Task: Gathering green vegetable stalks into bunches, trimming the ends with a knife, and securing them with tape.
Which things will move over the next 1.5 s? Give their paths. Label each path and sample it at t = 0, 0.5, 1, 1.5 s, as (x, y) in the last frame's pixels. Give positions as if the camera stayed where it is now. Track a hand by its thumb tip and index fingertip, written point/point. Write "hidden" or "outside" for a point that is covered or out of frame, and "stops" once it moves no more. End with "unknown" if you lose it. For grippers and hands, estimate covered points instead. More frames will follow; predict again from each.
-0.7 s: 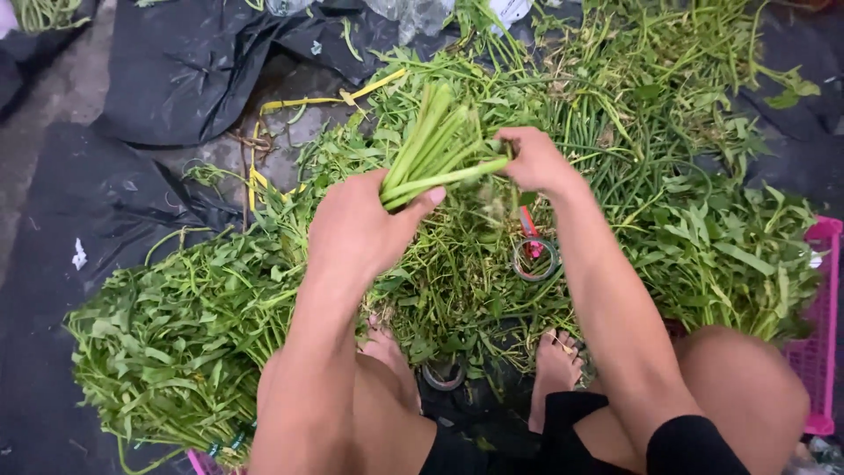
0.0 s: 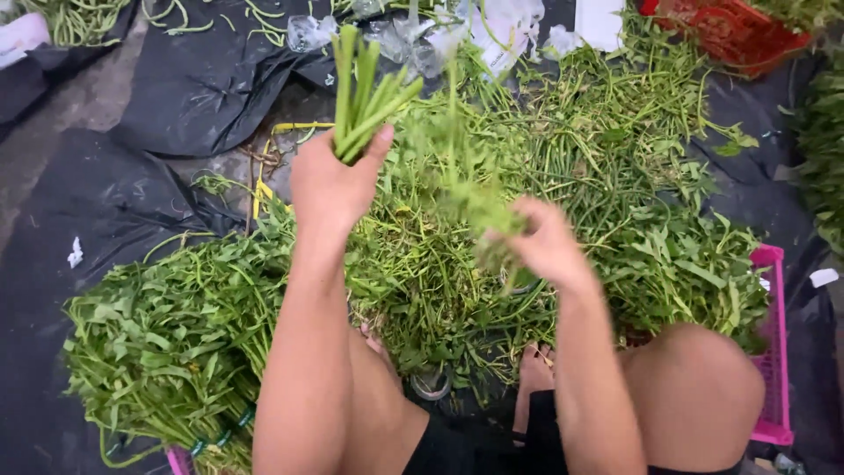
bunch of green vegetable stalks: (359, 112) (394, 123) (405, 131) (406, 119)
leafy green sprig: (472, 198) (490, 263) hidden hidden
left hand: (382, 128)/(368, 157) (415, 153)/(386, 173) (423, 156)/(398, 166) (424, 153)/(399, 169)
right hand: (486, 240)/(486, 227) (494, 238)/(505, 223) (441, 248)/(448, 238) (473, 182)/(468, 172)

